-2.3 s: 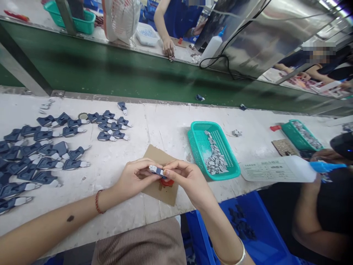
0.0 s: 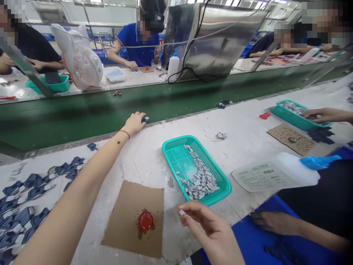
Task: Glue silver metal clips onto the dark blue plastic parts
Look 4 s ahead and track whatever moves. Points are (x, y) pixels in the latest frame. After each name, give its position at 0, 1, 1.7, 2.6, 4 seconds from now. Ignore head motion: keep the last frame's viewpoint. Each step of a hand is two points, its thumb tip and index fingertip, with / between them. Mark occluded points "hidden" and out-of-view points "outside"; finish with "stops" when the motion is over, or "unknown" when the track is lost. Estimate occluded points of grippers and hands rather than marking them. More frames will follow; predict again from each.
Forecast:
dark blue plastic part with white tip: (145, 119) (114, 194) (120, 202) (122, 206) (115, 195)
small silver metal clip: (182, 213) (139, 226) (137, 224) (126, 205) hidden
left hand: (148, 121)/(147, 115) (121, 196)/(123, 189) (123, 206)/(123, 200) (125, 211)/(120, 209) (122, 200)/(117, 196)
right hand: (185, 213)/(180, 210) (143, 224)/(137, 227) (143, 224)/(138, 227) (126, 207)/(127, 205) (184, 182)/(180, 180)

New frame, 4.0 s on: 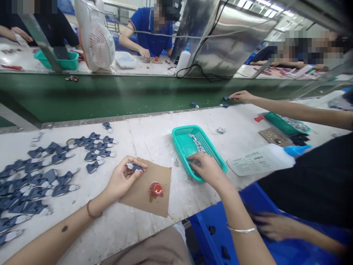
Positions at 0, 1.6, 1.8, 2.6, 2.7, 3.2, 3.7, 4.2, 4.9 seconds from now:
dark blue plastic part with white tip: (134, 166) (88, 175) stops
dark blue plastic part with white tip: (194, 105) (187, 105) (183, 105) (136, 175) (138, 181) (133, 185) (136, 192) (136, 191) (136, 188)
small silver metal clip: hidden hidden hidden hidden hidden (176, 185) (164, 186) (154, 187) (156, 187)
left hand: (143, 168)/(138, 166) (185, 105)/(184, 101) (182, 103)/(180, 100) (137, 177)/(134, 169) (139, 183)/(138, 176) (136, 190)/(136, 185) (138, 195)/(140, 190) (138, 195)/(139, 189) (138, 191)/(137, 185)

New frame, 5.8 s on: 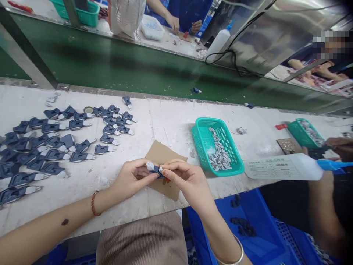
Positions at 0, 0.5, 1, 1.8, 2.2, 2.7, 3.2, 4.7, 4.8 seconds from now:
dark blue plastic part with white tip: (154, 169) (154, 172) (147, 162) (126, 146) stops
dark blue plastic part with white tip: (197, 91) (197, 91) (197, 91) (197, 91) (182, 86) (168, 107) (144, 160) (139, 159) (139, 159)
white glue bottle with blue nozzle: (287, 167) (287, 167) (287, 167) (287, 167) (291, 165) (280, 190) (280, 197) (254, 188) (254, 188)
left hand: (158, 174)/(160, 171) (158, 175)/(161, 171) (157, 167)/(158, 155) (153, 124)/(145, 125) (181, 91)/(181, 84) (167, 100)/(171, 100) (142, 153)/(151, 151) (140, 151)/(149, 150) (140, 151)/(149, 150)
right hand: (162, 170)/(160, 171) (161, 173)/(162, 173) (163, 168)/(157, 168) (271, 173)/(324, 190) (262, 164)/(283, 168) (278, 204)/(299, 178) (274, 200)/(312, 164) (251, 192)/(284, 153) (252, 192)/(283, 154)

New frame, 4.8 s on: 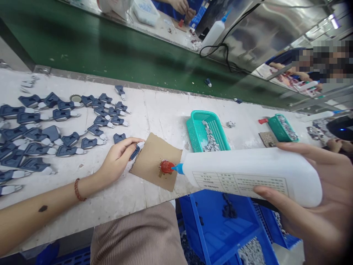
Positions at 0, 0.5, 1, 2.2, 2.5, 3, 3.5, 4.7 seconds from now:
dark blue plastic part with white tip: (136, 152) (136, 151) (135, 150) (176, 91) hidden hidden hidden (162, 145)
dark blue plastic part with white tip: (208, 82) (208, 82) (208, 82) (208, 82) (208, 82) (223, 60) (218, 99) (179, 108)
white glue bottle with blue nozzle: (249, 175) (254, 175) (245, 171) (267, 162) (271, 160) stops
left hand: (136, 143)/(145, 142) (136, 143)/(145, 143) (135, 142)/(143, 142) (177, 96)/(172, 95) (185, 76)/(184, 72) (188, 79)/(187, 74) (191, 107)/(187, 107) (161, 146)/(155, 142)
right hand: (247, 179)/(279, 142) (249, 180)/(286, 140) (261, 170)/(276, 152) unknown

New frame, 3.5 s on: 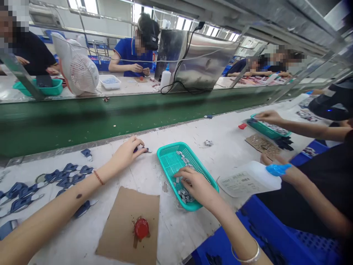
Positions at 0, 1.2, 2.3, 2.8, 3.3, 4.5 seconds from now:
dark blue plastic part with white tip: hidden (111, 210) (111, 232) (114, 237) (111, 220) hidden
small silver metal clip: hidden (135, 226) (116, 235) hidden hidden hidden
left hand: (145, 151)/(144, 150) (110, 212)/(110, 204) (112, 236)/(112, 230) (114, 240)/(115, 232) (122, 225)/(124, 209) (141, 153)/(144, 145)
right hand: (185, 179)/(173, 178) (136, 229)/(130, 228) (116, 236)/(114, 228) (117, 242)/(117, 235) (125, 229)/(125, 222) (180, 188)/(178, 190)

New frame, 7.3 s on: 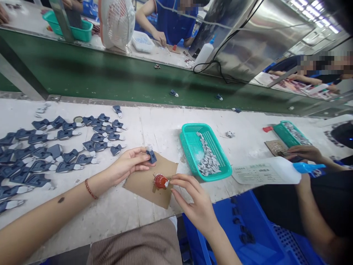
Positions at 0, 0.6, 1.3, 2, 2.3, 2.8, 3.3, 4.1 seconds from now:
dark blue plastic part with white tip: (151, 155) (151, 155) (151, 155) (162, 165) (139, 132) hidden hidden (160, 154)
dark blue plastic part with white tip: (174, 93) (174, 93) (174, 93) (174, 93) (174, 93) (139, 88) (152, 114) (152, 159)
small silver metal clip: (167, 183) (166, 183) (170, 181) (179, 169) (176, 164) (171, 165) stops
left hand: (153, 155)/(147, 157) (153, 155)/(147, 157) (153, 155)/(147, 157) (165, 168)/(161, 162) (145, 132)/(142, 136) (145, 89)/(144, 84) (150, 115)/(154, 114) (150, 158)/(154, 157)
right hand: (175, 188)/(170, 183) (172, 186)/(165, 183) (174, 181)/(170, 180) (180, 169)/(178, 167) (178, 167)/(177, 166) (176, 166)/(173, 168) (174, 169)/(171, 168) (175, 171)/(173, 165)

